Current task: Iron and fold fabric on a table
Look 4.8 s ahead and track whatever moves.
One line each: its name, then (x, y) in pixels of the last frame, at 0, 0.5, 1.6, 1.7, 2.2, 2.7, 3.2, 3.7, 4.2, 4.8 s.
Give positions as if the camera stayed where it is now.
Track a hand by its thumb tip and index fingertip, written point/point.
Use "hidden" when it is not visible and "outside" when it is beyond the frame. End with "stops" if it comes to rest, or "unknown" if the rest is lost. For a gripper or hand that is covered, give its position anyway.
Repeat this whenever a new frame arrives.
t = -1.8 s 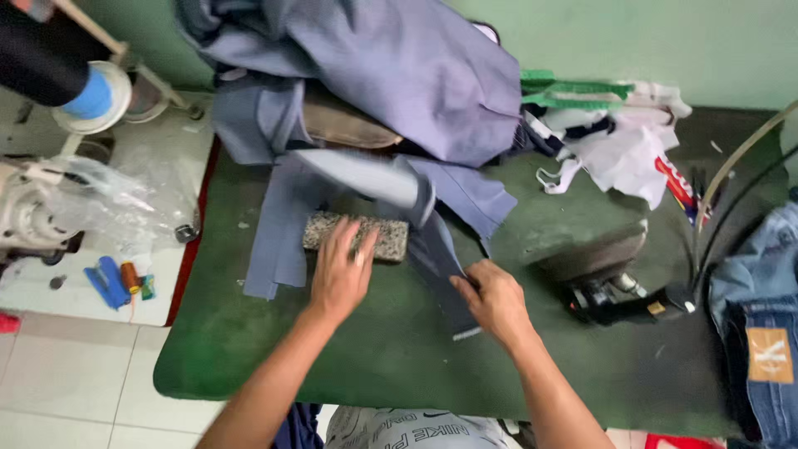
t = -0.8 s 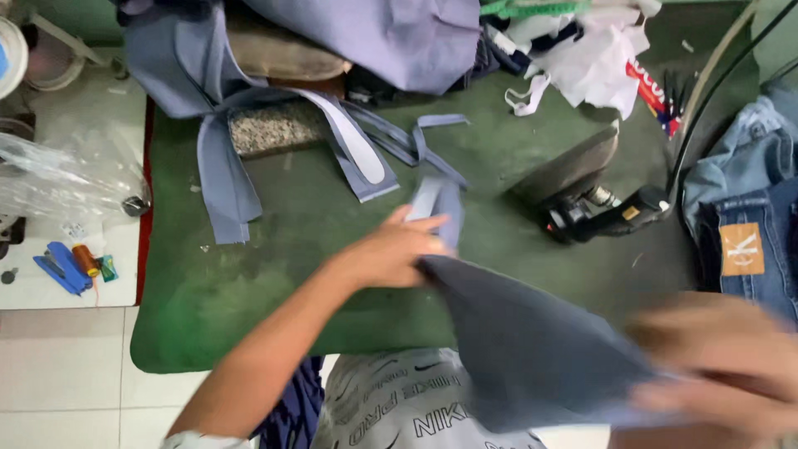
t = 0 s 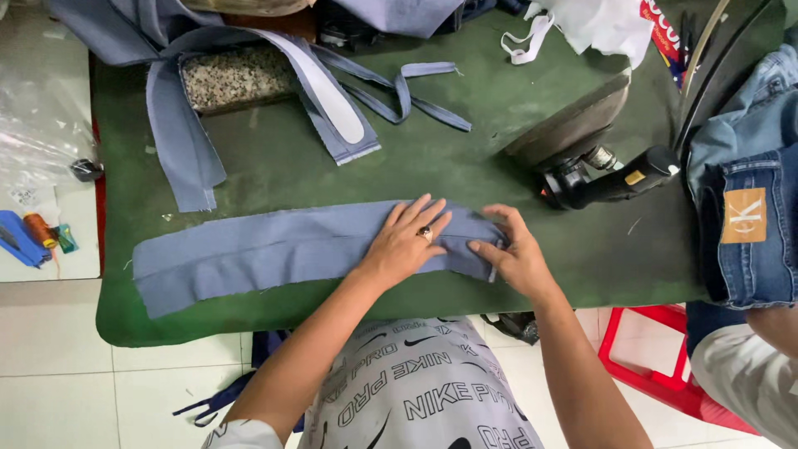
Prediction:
long blue fabric strip: (318, 246) (318, 248) (328, 253) (328, 254) (305, 244) (311, 238) (280, 230) (269, 221) (306, 230) (341, 255)
steam iron with black handle: (589, 152) (589, 152) (557, 166) (537, 214) (474, 253) (456, 252) (412, 252) (343, 240) (380, 247) (483, 268)
left hand: (442, 249)/(451, 216) (423, 244)/(415, 248) (438, 290)/(458, 266) (438, 295)/(459, 270) (383, 235)/(385, 216) (221, 212)/(240, 214) (280, 256)/(279, 228) (376, 333)/(358, 343) (503, 308)/(496, 273) (333, 222)/(315, 243)
right hand: (473, 249)/(485, 205) (462, 240)/(460, 235) (564, 179)/(587, 175) (539, 202)/(560, 207) (433, 271)/(467, 259) (410, 270)/(447, 256) (361, 295)/(393, 268) (281, 260)/(322, 243) (325, 276)/(357, 247) (438, 293)/(480, 278)

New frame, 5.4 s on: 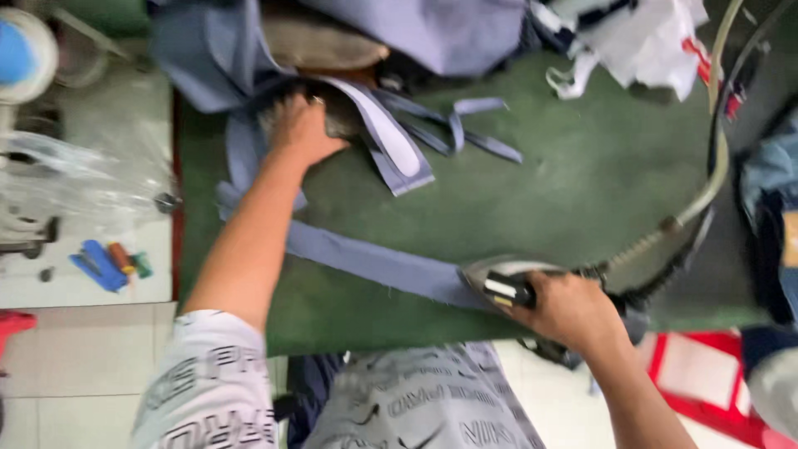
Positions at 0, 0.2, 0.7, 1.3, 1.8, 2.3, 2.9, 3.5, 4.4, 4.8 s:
long blue fabric strip: (368, 262) (368, 262) (368, 262) (368, 262) (368, 262) (368, 262) (368, 262) (422, 270) (512, 282) (491, 277)
steam iron with black handle: (542, 289) (544, 287) (493, 264) (464, 269) (576, 292) (609, 295) (593, 155) (595, 159) (641, 265) (565, 267)
speckled granite block: (312, 118) (325, 135) (318, 235) (360, 316) (420, 264) (474, 275) (548, 282) (464, 186) stops
left hand: (346, 149)/(323, 113) (350, 160)/(330, 117) (353, 270)/(327, 197) (340, 304)/(366, 295) (431, 289)/(448, 244) (482, 305)/(511, 261) (552, 309)/(588, 260) (409, 276)/(401, 242) (506, 306)/(490, 270) (478, 297)/(453, 270)
right hand: (509, 316)/(532, 295) (513, 313)/(529, 286) (451, 283)/(478, 267) (423, 287)/(447, 275) (558, 316)/(557, 292) (597, 306)/(602, 286) (601, 175)/(616, 170) (549, 288)/(553, 280) (631, 246)/(644, 237) (539, 290)/(556, 272)

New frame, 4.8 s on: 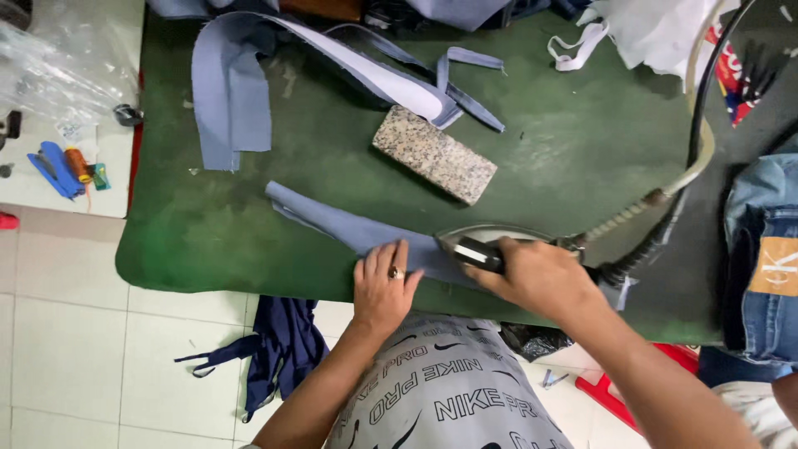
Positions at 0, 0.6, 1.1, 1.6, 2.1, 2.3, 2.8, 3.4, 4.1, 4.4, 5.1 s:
long blue fabric strip: (424, 254) (305, 248) (386, 288) (370, 316) (361, 300) (361, 300) (361, 300) (414, 270) (422, 263) (396, 258) (450, 266)
steam iron with black handle: (517, 259) (422, 240) (371, 236) (316, 214) (318, 210) (303, 203) (352, 229) (349, 232) (545, 285) (495, 275) (337, 223)
left hand: (427, 274)/(407, 243) (321, 239)/(323, 232) (291, 227)/(293, 208) (291, 262)/(273, 229) (261, 285)/(244, 261) (268, 261)/(243, 236) (303, 257)/(263, 233) (294, 249)/(259, 222) (399, 278)/(366, 236) (340, 234)/(317, 207) (260, 227)/(228, 184)
right hand: (480, 277)/(505, 262) (361, 253)/(400, 240) (303, 239)/(352, 226) (236, 206)/(287, 205) (238, 199)/(290, 198) (220, 204)/(272, 193) (279, 230)/(324, 219) (280, 239)/(324, 225) (496, 314)/(541, 293) (434, 300)/(474, 281) (273, 224)/(314, 216)

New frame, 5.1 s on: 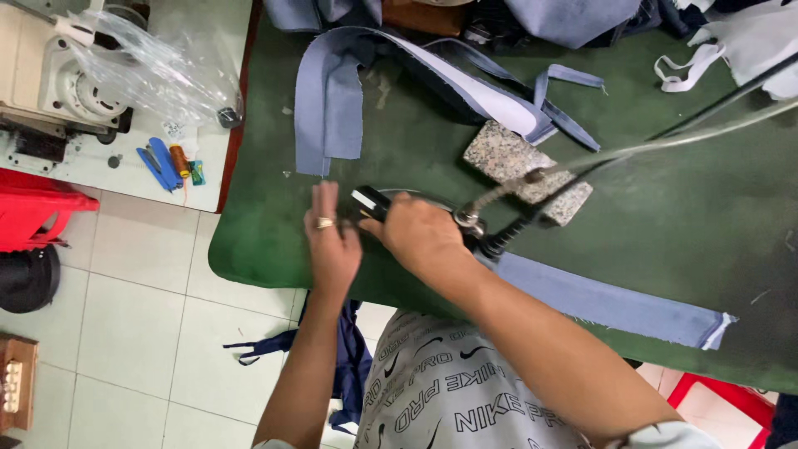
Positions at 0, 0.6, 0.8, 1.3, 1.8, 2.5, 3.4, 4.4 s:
steam iron with black handle: (421, 228) (420, 239) (503, 263) (610, 304) (607, 300) (659, 313) (604, 302) (736, 368)
speckled granite block: (527, 172) (527, 172) (533, 176) (499, 183) (398, 218) (494, 262) (445, 235) (639, 295)
left hand: (347, 226)/(326, 183) (371, 119)/(366, 97) (532, 194)/(546, 145) (507, 219)/(545, 177) (414, 253)/(439, 217) (498, 295)/(538, 262) (451, 270)/(480, 232) (634, 331)/(683, 290)
right hand: (367, 225)/(404, 220) (361, 242)/(394, 228) (441, 274)/(476, 257) (563, 313)/(581, 296) (563, 313)/(581, 294) (605, 329)/(637, 313) (574, 325)/(584, 306) (750, 351)/(765, 355)

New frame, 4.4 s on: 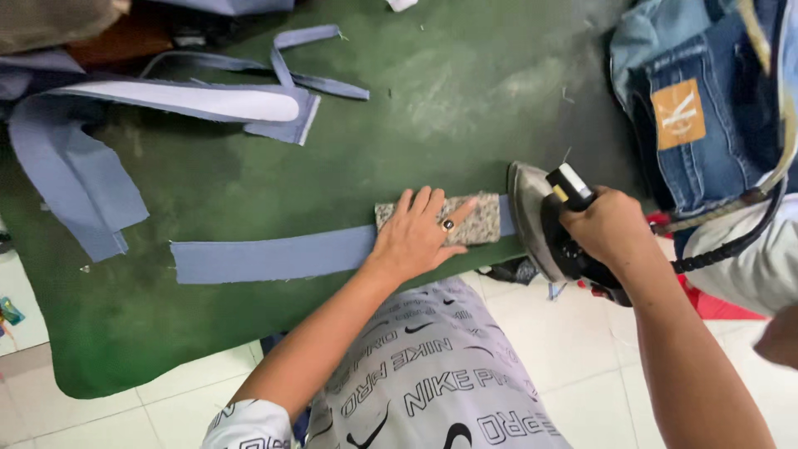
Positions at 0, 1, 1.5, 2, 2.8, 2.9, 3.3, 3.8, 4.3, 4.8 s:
long blue fabric strip: (349, 249) (349, 249) (349, 249) (349, 249) (349, 249) (334, 256) (318, 280) (275, 106) (256, 273) (250, 272)
steam iron with black handle: (564, 233) (534, 198) (561, 205) (526, 125) (502, 72) stops
speckled granite block: (439, 223) (397, 226) (416, 231) (471, 217) (484, 199) (429, 182) (320, 134) stops
left hand: (467, 250)/(477, 197) (425, 252)/(432, 202) (439, 259)/(449, 211) (499, 244)/(506, 194) (487, 237)/(482, 205) (436, 220)/(441, 188) (446, 243)/(456, 188) outside (159, 308)/(118, 327) (385, 256)/(384, 235)
right hand: (563, 215)/(580, 210) (526, 188)/(542, 177) (558, 187)/(570, 181) (520, 109)/(536, 99) (538, 165)/(544, 145) (525, 195)/(529, 178) (522, 225)/(520, 215) (356, 192)/(360, 178) (443, 247)/(447, 221) (428, 252)/(428, 246)

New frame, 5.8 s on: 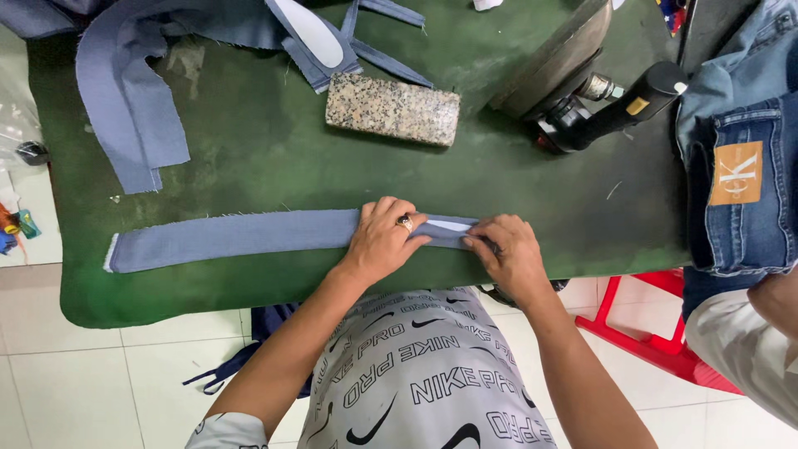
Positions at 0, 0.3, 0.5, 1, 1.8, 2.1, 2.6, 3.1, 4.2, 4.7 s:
steam iron with black handle: (580, 87) (580, 87) (580, 87) (580, 87) (580, 87) (580, 87) (580, 87) (580, 87) (539, 206) (494, 247)
left hand: (427, 241)/(423, 221) (426, 231)/(423, 222) (425, 229)/(421, 219) (423, 228)/(416, 221) (402, 237)/(388, 223) (387, 234)/(379, 222) (384, 229)/(379, 225) (410, 247)/(418, 229) (407, 249)/(433, 226) (398, 244)/(417, 222)
right hand: (466, 240)/(470, 235) (468, 237)/(470, 231) (467, 237)/(472, 230) (464, 234)/(474, 226) (441, 255)/(428, 241) (437, 255)/(426, 240) (435, 253)/(424, 234) (436, 254)/(425, 234) (542, 199)/(566, 193) (451, 276)/(487, 257)

